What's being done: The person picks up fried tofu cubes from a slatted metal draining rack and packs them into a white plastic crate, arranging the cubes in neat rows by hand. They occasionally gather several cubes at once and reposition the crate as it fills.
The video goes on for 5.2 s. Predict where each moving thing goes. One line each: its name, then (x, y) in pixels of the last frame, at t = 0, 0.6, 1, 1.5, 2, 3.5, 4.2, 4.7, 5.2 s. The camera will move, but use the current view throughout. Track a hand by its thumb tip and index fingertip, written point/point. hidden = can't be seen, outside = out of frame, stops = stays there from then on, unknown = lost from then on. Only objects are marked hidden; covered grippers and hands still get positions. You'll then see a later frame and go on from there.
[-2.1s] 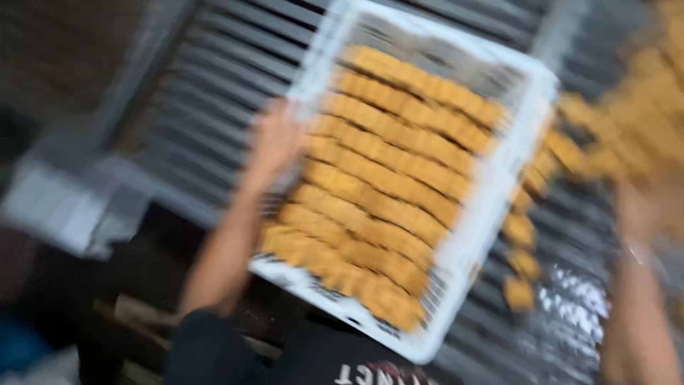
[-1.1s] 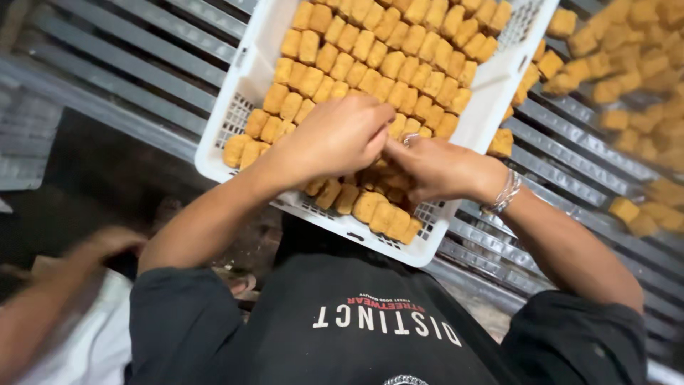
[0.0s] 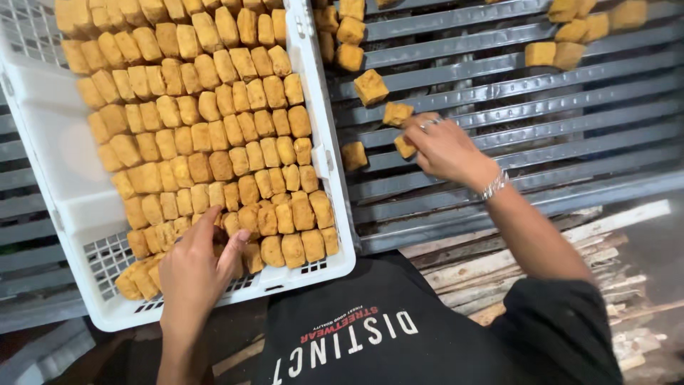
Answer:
bunch of fried tofu cubes: (404, 134) (394, 114) (363, 76) (363, 162) (395, 85) outside outside (117, 93) (59, 257)
left hand: (245, 233)/(218, 210) (247, 233)/(219, 210) (248, 231)/(220, 207) (249, 232)/(221, 208) (249, 231)/(222, 207) (247, 225)/(222, 203) (242, 191)/(219, 178) (234, 186)/(223, 197) (35, 227)/(33, 209)
right hand: (420, 150)/(410, 138) (401, 133)/(403, 114) (371, 89)/(383, 63) (376, 172)/(374, 153) (394, 118)/(407, 98) outside outside (210, 100)/(178, 48) (201, 225)/(130, 197)

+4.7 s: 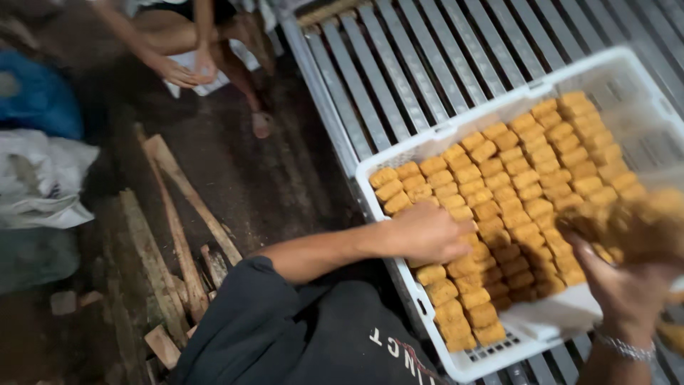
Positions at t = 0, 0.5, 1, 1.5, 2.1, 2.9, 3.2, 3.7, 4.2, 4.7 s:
white plastic crate: (529, 214) (529, 214) (529, 214) (529, 214) (529, 214) (587, 235) (570, 212) (531, 229) (519, 207) (519, 207)
bunch of fried tofu cubes: (625, 225) (447, 182) (425, 198) (423, 201) (418, 197) hidden hidden (400, 191) stops
left hand: (467, 249)/(446, 236) (451, 143)/(458, 136) (433, 186)/(435, 184) (423, 220)/(433, 200) (430, 204)/(432, 197) (562, 318)/(590, 275) (542, 306)/(571, 268) (557, 323)/(581, 279) (535, 310)/(548, 287) (522, 303)/(532, 281)
right hand: (563, 237)/(606, 214) (434, 232)/(449, 177) (424, 226)/(439, 197) (423, 213)/(433, 203) (556, 250)/(577, 230) outside outside outside outside outside

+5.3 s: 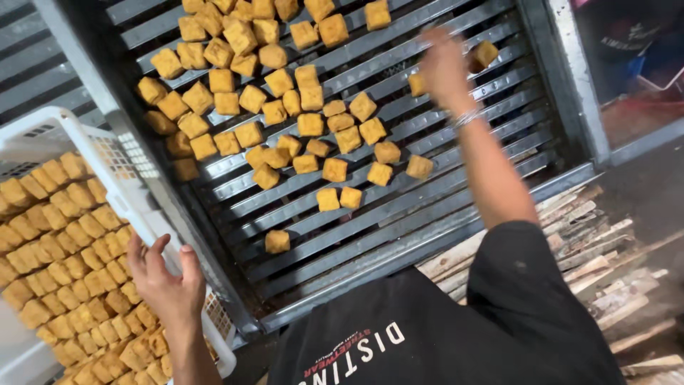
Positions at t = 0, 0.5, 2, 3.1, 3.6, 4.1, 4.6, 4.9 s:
bunch of fried tofu cubes: (449, 71) (446, 81) (369, 76) (221, 39) (145, 322) (142, 323) (135, 318) (135, 318)
bunch of fried tofu cubes: hidden hidden hidden hidden hidden hidden (177, 41) (273, 14)
left hand: (184, 246)/(167, 240) (178, 246)/(167, 240) (138, 343)/(112, 340) outside (129, 285)/(134, 291) (136, 312)/(130, 309) (149, 309)/(125, 306) (153, 312)/(132, 308)
right hand: (427, 59)/(420, 39) (443, 94)/(457, 76) (370, 96)/(377, 58) (243, 65)/outside (203, 274)/(188, 267) (164, 309)/(170, 280) (177, 52)/(148, 23) (268, 19)/(275, 4)

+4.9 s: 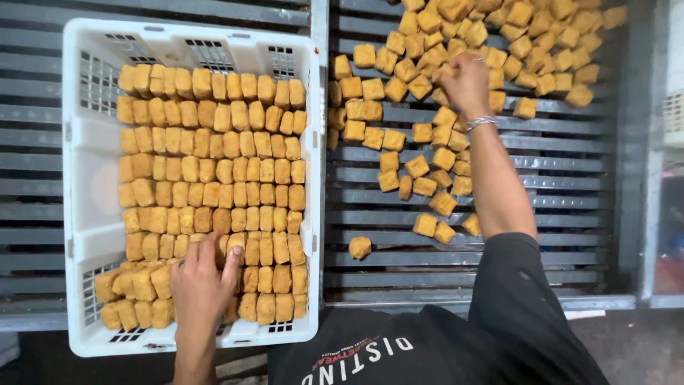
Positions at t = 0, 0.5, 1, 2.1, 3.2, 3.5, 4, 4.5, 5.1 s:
bunch of fried tofu cubes: (447, 71) (431, 74) (423, 61) (376, 37) (379, 24) (364, 17) (270, 16) (160, 221) (168, 215)
left hand: (236, 250)/(216, 236) (234, 251)/(215, 236) (235, 251)/(217, 236) (239, 222)/(218, 211) (222, 248)/(218, 233) (229, 235)/(222, 222) (242, 242)/(228, 236) (269, 253)/(247, 246) (138, 197)/(138, 189)
right hand: (441, 72)/(453, 66) (415, 89)/(426, 74) (413, 74)/(432, 56) (367, 61)/(374, 21) (363, 42)/(399, 9) (352, 47)/outside (273, 60)/outside (204, 214)/(149, 190) (181, 204)/(175, 187)

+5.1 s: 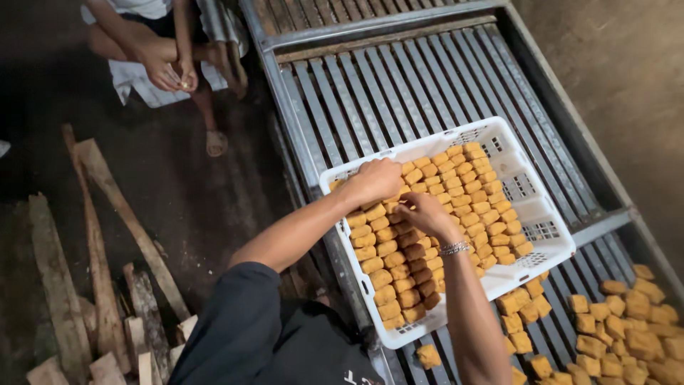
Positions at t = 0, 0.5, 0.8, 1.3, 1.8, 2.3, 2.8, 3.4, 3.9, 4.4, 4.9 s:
bunch of fried tofu cubes: (390, 203) (384, 202) (380, 200) (374, 198) (368, 195) stops
left hand: (392, 181)/(391, 178) (418, 210)/(404, 202) (417, 218)/(394, 209) (422, 219)/(406, 208) (457, 295)/(459, 276) (458, 288)/(467, 270) (444, 278)/(439, 267) (460, 289)/(465, 274) (455, 286)/(464, 273) (458, 288)/(463, 271) (463, 292)/(469, 277)
right hand: (397, 208)/(402, 200) (565, 301)/(571, 301) (531, 379)/outside outside outside outside outside outside outside outside outside

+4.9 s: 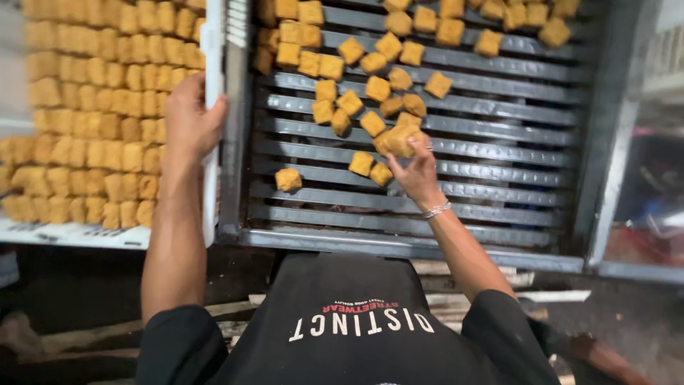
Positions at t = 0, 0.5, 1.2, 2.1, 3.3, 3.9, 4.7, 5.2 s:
bunch of fried tofu cubes: (398, 139) (395, 111) (340, 39) (349, 73) (171, 114) (157, 116) (172, 135) (172, 135)
bunch of fried tofu cubes: hidden hidden hidden hidden hidden hidden (389, 170) (377, 119)
left hand: (223, 96)/(213, 76) (235, 91)/(225, 82) (125, 133)/(123, 138) (125, 131)/(121, 127) (135, 110)/(131, 111) (135, 123)/(131, 115) (163, 126)/(151, 124) (115, 114)/(100, 89)
right hand: (387, 156)/(407, 140) (375, 132)/(383, 118) (320, 79)/(367, 35) (334, 94)/(361, 59) (191, 132)/(182, 112) (173, 138)/(175, 130) (386, 178)/(390, 162) (372, 129)/(382, 113)

